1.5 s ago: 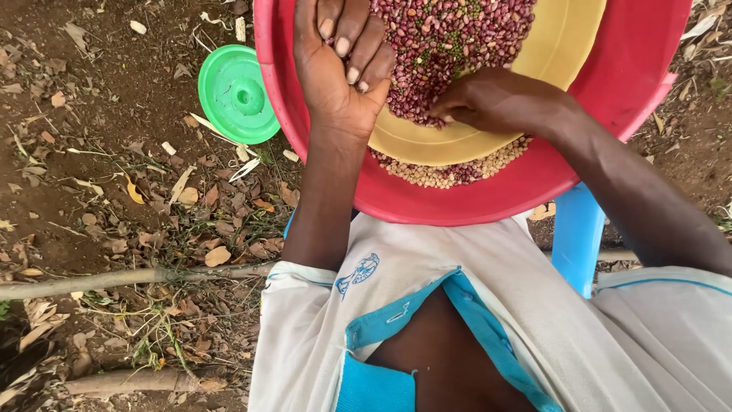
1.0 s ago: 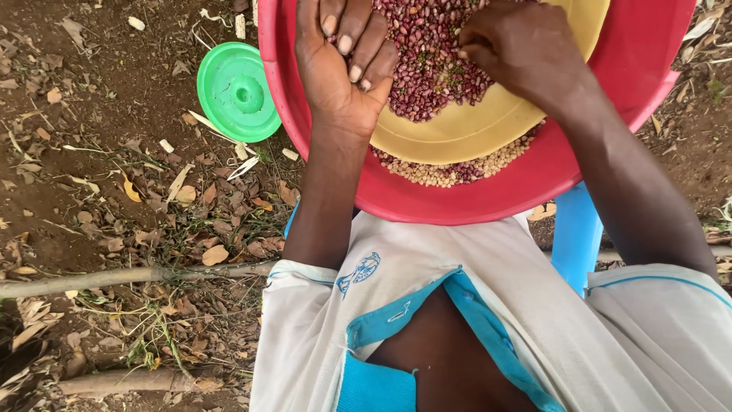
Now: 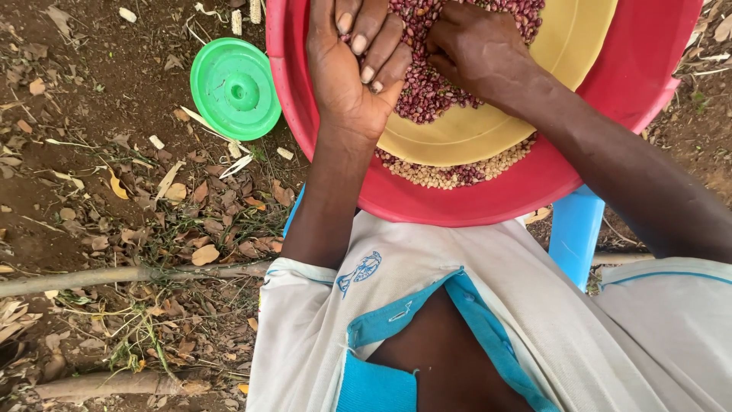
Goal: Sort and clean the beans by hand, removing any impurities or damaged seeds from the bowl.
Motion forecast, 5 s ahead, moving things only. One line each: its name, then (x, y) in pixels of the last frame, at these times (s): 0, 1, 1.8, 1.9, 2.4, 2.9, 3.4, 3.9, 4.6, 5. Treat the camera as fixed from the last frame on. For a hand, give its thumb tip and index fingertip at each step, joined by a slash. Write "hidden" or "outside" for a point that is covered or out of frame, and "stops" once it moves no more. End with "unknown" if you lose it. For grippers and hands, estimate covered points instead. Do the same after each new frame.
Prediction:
right hand: (433, 54)/(439, 47) (504, 179)/(494, 170) (464, 86)/(464, 91) (460, 95)/(463, 91) (467, 87)/(464, 92) (468, 98)/(464, 99) (465, 108)/(476, 114) (510, 72)/(493, 56) (454, 112)/(455, 111) (454, 114)/(464, 118)

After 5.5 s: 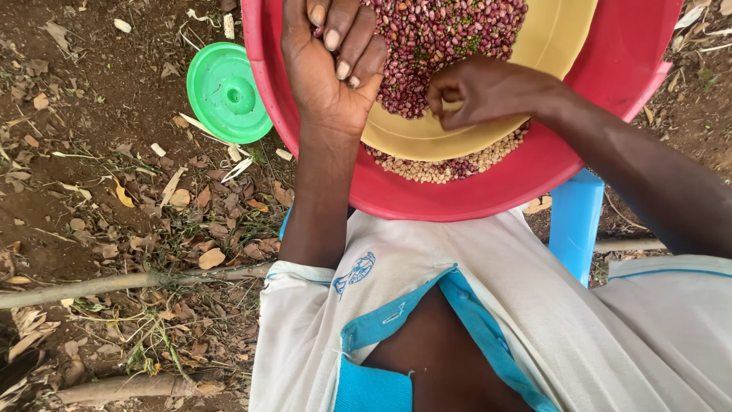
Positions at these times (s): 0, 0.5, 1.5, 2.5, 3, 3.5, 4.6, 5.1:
left hand: outside/(319, 28) outside/(310, 33) outside/(313, 27) outside/(300, 33) outside/(297, 32) outside/(312, 27) stops
right hand: (448, 123)/(442, 120) (483, 3)/(479, 36) (444, 21)/(456, 33) (458, 88)/(474, 87) (467, 40)/(452, 47) (446, 32)/(456, 27) (449, 22)/(438, 43) (445, 34)/(441, 51)

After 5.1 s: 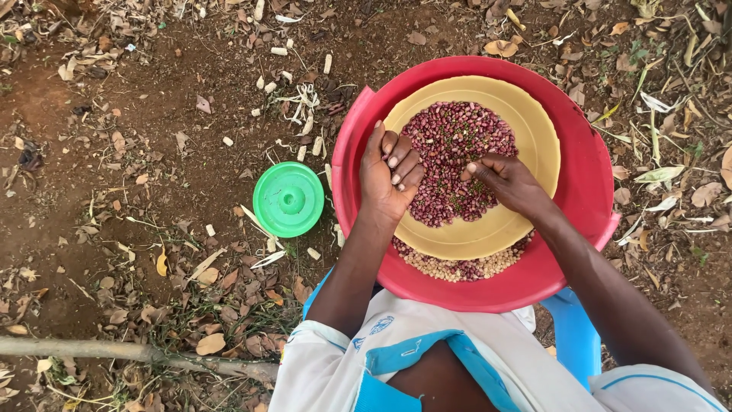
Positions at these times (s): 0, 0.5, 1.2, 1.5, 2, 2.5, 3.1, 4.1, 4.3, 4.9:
handful of red beans: hidden hidden hidden hidden (434, 179) (453, 189) (436, 181) hidden hidden hidden
left hand: (379, 124)/(385, 153) (380, 125)/(386, 153) (378, 123)/(385, 150) (379, 123)/(385, 150) (426, 147)/(437, 164) (455, 157)/(453, 175) (431, 140)/(435, 171) (389, 129)/(395, 165) (380, 130)/(389, 165) (381, 127)/(388, 163)
right hand: (469, 171)/(465, 182) (498, 181)/(508, 179) (493, 159)/(488, 164) (499, 153)/(491, 161) (532, 123)/(515, 127) (469, 154)/(445, 156) (471, 156)/(469, 150) (472, 190)/(467, 176) (496, 151)/(491, 145) (475, 172)/(467, 155)

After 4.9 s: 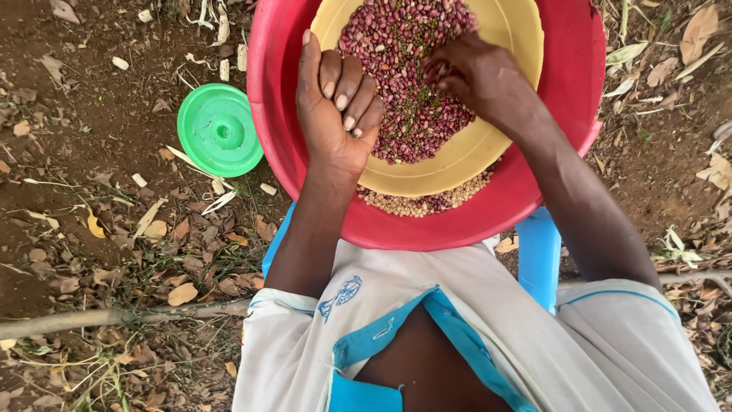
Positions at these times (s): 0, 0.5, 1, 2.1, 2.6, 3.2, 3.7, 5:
left hand: (310, 39)/(328, 94) (287, 47)/(310, 100) (280, 52)/(303, 103) (303, 49)/(320, 98) (308, 45)/(324, 95) (293, 46)/(313, 97) (290, 46)/(312, 98) (299, 47)/(319, 97)
right hand: (440, 85)/(431, 63) (394, 111)/(369, 64) (393, 127)/(377, 127) (410, 98)/(409, 81) (428, 124)/(423, 120) (467, 94)/(464, 91) (438, 106)/(443, 88) (458, 86)/(459, 81)

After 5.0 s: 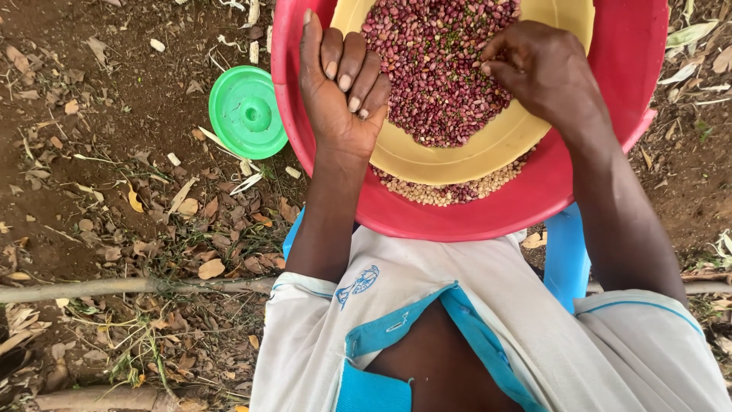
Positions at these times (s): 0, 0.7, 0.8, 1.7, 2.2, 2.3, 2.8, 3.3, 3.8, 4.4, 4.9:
left hand: (312, 19)/(332, 74) outside/(328, 59) outside/(319, 50) outside/(324, 30) outside/(325, 30) outside/(325, 31) outside/(332, 32) outside/(359, 21) outside/(354, 27) outside/(335, 53) (301, 14)/(326, 74)
right hand: (487, 65)/(489, 60) (481, 43)/(496, 44) (490, 30)/(497, 23) (450, 60)/(457, 49) (452, 102)/(460, 90) (453, 102)/(463, 95) (447, 80)/(448, 83) (437, 118)/(432, 106) (439, 124)/(442, 119) (489, 62)/(489, 43) (441, 22)/(441, 8)

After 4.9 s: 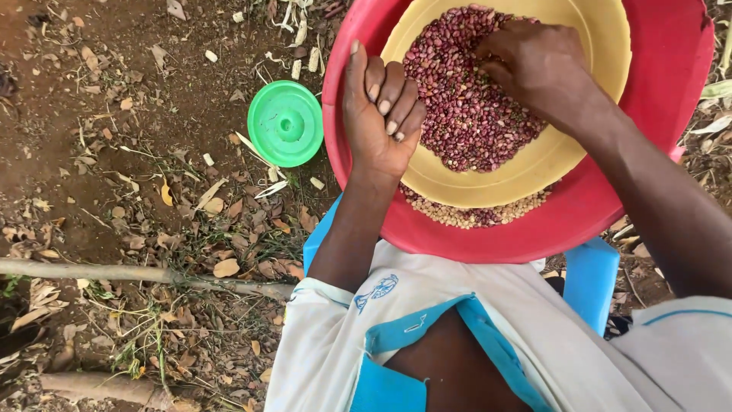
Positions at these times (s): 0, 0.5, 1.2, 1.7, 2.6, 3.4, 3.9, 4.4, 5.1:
handful of red beans: hidden hidden hidden (429, 100) hidden hidden (495, 124) (508, 110) hidden
left hand: (361, 48)/(375, 99) (361, 40)/(374, 92) (356, 45)/(370, 96) (421, 60)/(439, 83) (511, 84)/(502, 125) (490, 100)/(524, 55) (492, 90)/(517, 43) (374, 118)/(374, 110) (340, 201)/(345, 186)
right hand: (479, 64)/(481, 52) (482, 42)/(490, 39) (447, 73)/(438, 71) (533, 38)/(511, 35) (493, 105)/(464, 104) (502, 97)/(483, 95) (513, 88)/(496, 90) (524, 72)/(499, 81) (445, 123)/(437, 86)

